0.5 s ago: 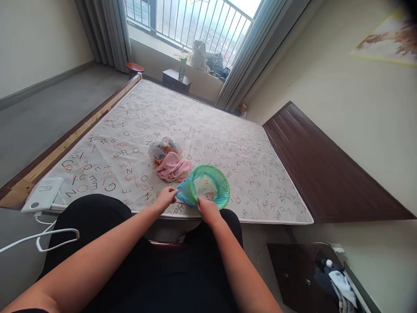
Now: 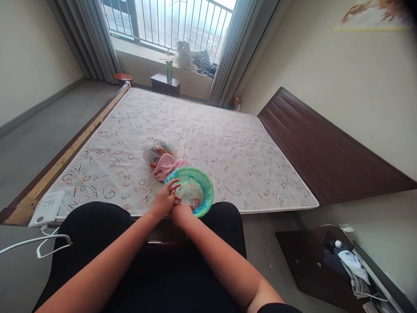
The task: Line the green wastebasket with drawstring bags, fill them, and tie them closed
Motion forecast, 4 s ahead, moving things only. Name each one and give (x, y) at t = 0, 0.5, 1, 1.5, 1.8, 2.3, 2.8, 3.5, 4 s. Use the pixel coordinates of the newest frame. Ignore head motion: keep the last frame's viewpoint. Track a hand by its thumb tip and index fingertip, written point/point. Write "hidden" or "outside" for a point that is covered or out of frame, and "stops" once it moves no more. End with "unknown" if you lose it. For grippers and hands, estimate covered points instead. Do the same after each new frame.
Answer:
green wastebasket: (192, 191) (185, 192) (179, 191) (179, 190) (181, 190) (184, 191) (185, 192) (184, 192) (188, 196)
blue drawstring bag: (190, 190) (185, 191) (178, 190) (179, 189) (180, 189) (184, 190) (185, 191) (184, 192) (188, 196)
left hand: (178, 190)/(178, 181) (173, 188)/(167, 189) (165, 184)/(162, 177) (156, 179)/(161, 178) (158, 180)/(161, 178) (160, 181)/(165, 180) (162, 183)/(170, 180) (159, 182)/(169, 185) (164, 184)/(173, 185)
right hand: (169, 212)/(167, 207) (210, 185)/(208, 185) (195, 197)/(197, 195) (196, 196)/(198, 196) (206, 194)/(207, 192) (209, 191)/(206, 193) (208, 195)/(210, 195) (205, 207)/(207, 204) (207, 205)/(209, 204)

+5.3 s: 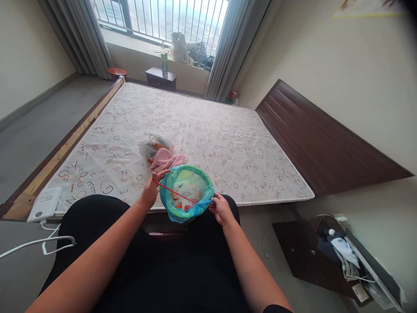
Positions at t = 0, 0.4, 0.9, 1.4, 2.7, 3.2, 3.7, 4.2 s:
green wastebasket: (188, 192) (186, 193) (171, 196) (173, 196) (188, 197) stops
blue drawstring bag: (186, 193) (187, 195) (167, 195) (167, 196) (190, 199) (192, 199) (194, 184) (194, 185)
left hand: (154, 171)/(171, 171) (161, 179)/(176, 173) (192, 191)/(192, 195) (189, 199)/(183, 208) (178, 185)/(179, 180) (166, 177)/(171, 169) (164, 155)/(170, 160) (160, 138)/(178, 151)
right hand: (211, 199)/(211, 194) (210, 199)/(208, 191) (184, 210)/(177, 214) (183, 219)/(173, 220) (221, 179)/(223, 177) (230, 190)/(225, 182) (236, 171)/(234, 171) (259, 155)/(263, 150)

